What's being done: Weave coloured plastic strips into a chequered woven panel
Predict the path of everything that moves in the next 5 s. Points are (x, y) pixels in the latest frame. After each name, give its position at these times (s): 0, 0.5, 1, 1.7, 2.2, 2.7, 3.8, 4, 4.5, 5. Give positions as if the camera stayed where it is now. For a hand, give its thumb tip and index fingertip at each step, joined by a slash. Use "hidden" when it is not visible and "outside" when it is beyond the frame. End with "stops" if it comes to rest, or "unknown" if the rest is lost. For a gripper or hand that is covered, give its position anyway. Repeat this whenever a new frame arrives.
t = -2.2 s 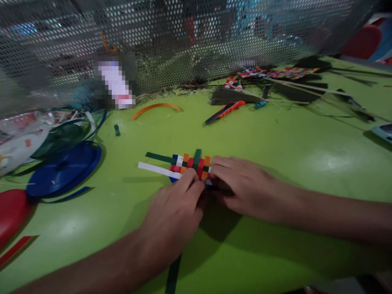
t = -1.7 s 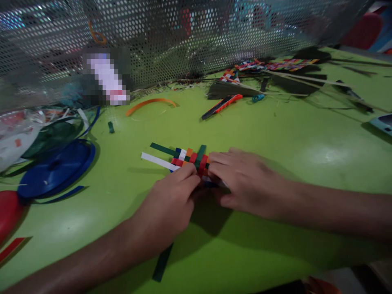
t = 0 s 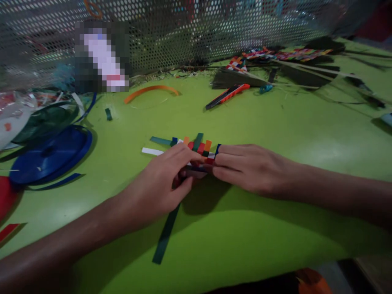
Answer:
multicoloured woven strip panel: (194, 153) (193, 156) (196, 156) (197, 157) (197, 157) (196, 158) (195, 159) stops
left hand: (191, 172)/(202, 169) (201, 187)/(207, 180) (205, 185)/(207, 191) (202, 191)/(209, 186) (202, 191)/(205, 186) (199, 195)/(204, 187) (200, 196)/(207, 192) (199, 197)/(209, 191) (193, 216)/(206, 198) (198, 221)/(205, 198)
right hand: (218, 173)/(217, 175) (220, 172)/(220, 180) (223, 170)/(219, 174) (225, 169)/(214, 174) (221, 166)/(212, 175) (215, 163)/(212, 170) (222, 180)/(220, 181) (221, 179)/(216, 179) (215, 176)/(209, 174) (210, 176)/(212, 177)

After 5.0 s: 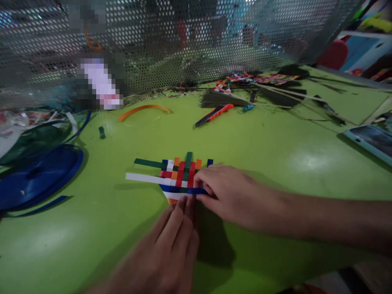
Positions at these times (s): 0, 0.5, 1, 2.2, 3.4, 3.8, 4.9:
multicoloured woven strip panel: (185, 179) (185, 180) (185, 180) (185, 180) (185, 182) (183, 178) outside
left hand: (188, 243)/(197, 218) (191, 244)/(197, 221) (184, 231)/(197, 210) (185, 221)/(192, 203) (187, 218)/(194, 215) (177, 212)/(198, 211) outside
right hand: (200, 193)/(203, 195) (198, 187)/(202, 193) (212, 196)/(200, 198) (213, 202)/(211, 205) (218, 194)/(202, 190) (234, 205)/(224, 191) unknown

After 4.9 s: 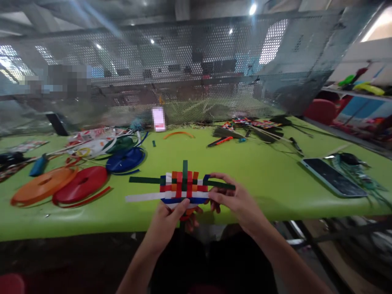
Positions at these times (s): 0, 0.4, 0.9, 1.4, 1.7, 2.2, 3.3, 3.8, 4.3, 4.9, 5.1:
left hand: (193, 198)/(197, 206) (195, 191)/(196, 199) (200, 196)/(197, 197) (202, 199)/(199, 199) (200, 200)/(199, 199) (199, 196)/(196, 191) (196, 196)/(194, 190) (196, 196)/(193, 188) (197, 195)/(192, 194) (199, 202)/(194, 199) (198, 201)/(194, 197)
right hand: (206, 193)/(206, 178) (203, 196)/(206, 188) (199, 194)/(204, 199) (202, 195)/(206, 202) (201, 194)/(207, 202) (197, 190)/(200, 193) (200, 190)/(202, 195) (198, 190)/(199, 189) (218, 180)/(220, 171) (204, 184)/(211, 188) (202, 179)/(207, 184)

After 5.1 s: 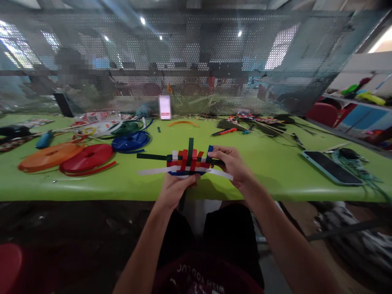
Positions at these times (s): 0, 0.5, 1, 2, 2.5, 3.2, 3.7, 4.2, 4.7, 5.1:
multicoloured woven strip panel: (188, 164) (185, 162) (183, 161) (180, 162) (182, 160) (184, 158) (188, 161) (190, 161) (185, 160) (180, 155)
right hand: (207, 154)/(211, 160) (220, 167)/(218, 166) (203, 163)/(204, 169) (206, 161)/(206, 165) (167, 184)/(155, 179) (161, 169)/(154, 165) (211, 148)/(207, 141) (194, 163)/(194, 164) (193, 156)/(192, 152) (216, 165)/(215, 168)

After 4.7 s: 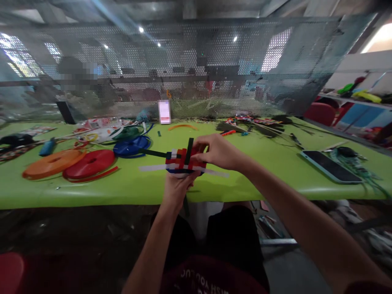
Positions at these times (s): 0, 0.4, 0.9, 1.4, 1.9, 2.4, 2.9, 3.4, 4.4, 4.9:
multicoloured woven strip panel: (186, 163) (181, 158) (193, 161) (192, 164) (190, 164) (189, 164) (190, 164) (190, 165) (201, 173) (202, 175)
left hand: (201, 171)/(195, 170) (186, 158)/(190, 166) (195, 167)/(197, 172) (206, 176)/(202, 170) (204, 174)/(199, 167) (203, 175)/(198, 169) (203, 174)/(199, 169) (204, 175)/(199, 174) (208, 179)/(203, 178) (194, 168)/(188, 187)
right hand: (193, 158)/(193, 155) (217, 168)/(216, 170) (206, 164)/(209, 177) (204, 168)/(210, 182) (202, 167)/(211, 184) (203, 171)/(209, 181) (204, 169)/(206, 175) (231, 156)/(234, 152) (186, 169)/(167, 162) (187, 167)/(185, 169)

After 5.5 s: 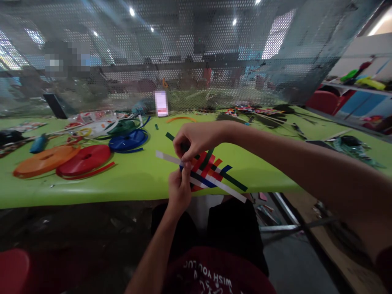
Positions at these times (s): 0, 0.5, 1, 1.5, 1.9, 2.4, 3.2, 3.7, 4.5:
left hand: (192, 162)/(187, 183) (193, 162)/(186, 183) (192, 163)/(187, 184) (184, 161)/(187, 179) (193, 163)/(191, 179) (209, 173)/(204, 167) (211, 179)/(209, 174) (211, 179)/(208, 175) (210, 176)/(206, 175)
right hand: (186, 161)/(185, 162) (188, 161)/(187, 160) (190, 158)/(188, 159) (217, 131)/(209, 119) (223, 186)/(224, 185) (216, 177)/(212, 176) (218, 185)/(218, 182) (218, 186)/(217, 182) (216, 183)/(220, 179)

